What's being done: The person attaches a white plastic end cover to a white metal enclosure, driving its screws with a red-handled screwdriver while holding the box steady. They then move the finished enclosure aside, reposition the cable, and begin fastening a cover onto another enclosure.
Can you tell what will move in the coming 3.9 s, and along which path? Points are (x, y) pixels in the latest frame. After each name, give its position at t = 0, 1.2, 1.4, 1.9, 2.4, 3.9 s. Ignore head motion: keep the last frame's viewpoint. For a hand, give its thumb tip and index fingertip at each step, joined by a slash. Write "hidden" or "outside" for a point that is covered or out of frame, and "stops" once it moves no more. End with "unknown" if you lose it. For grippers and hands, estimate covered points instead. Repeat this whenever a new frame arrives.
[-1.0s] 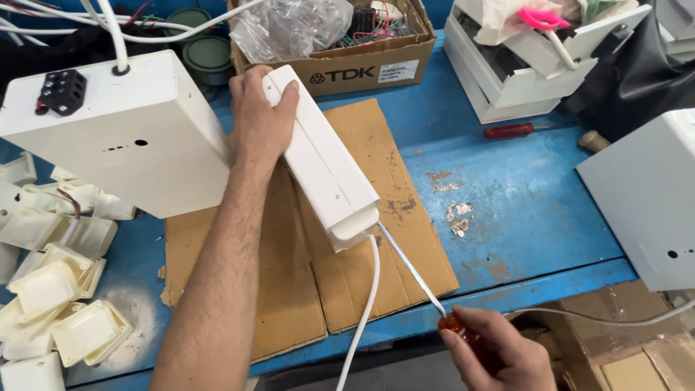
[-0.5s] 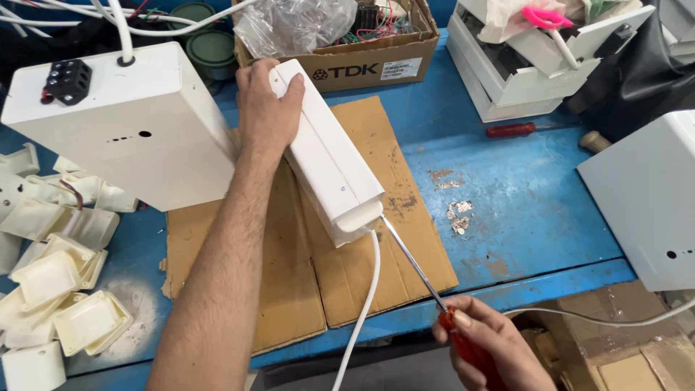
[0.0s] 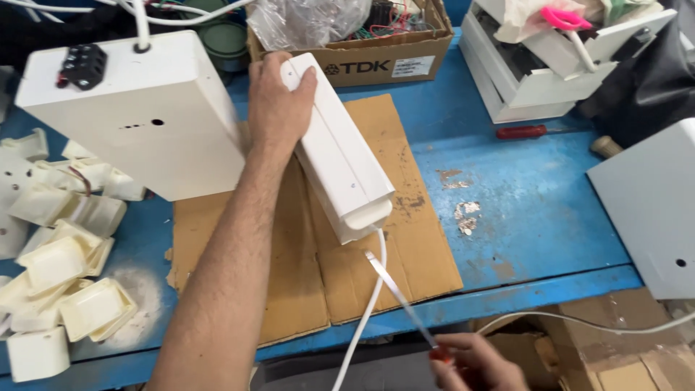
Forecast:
red-handled long screwdriver: (421, 329) (404, 320) (405, 321) (398, 320) stops
right hand: (439, 359)/(442, 339) (420, 347)/(419, 335) (430, 336)/(409, 339) (424, 334)/(397, 336) (421, 332)/(400, 336) (412, 324)/(397, 340)

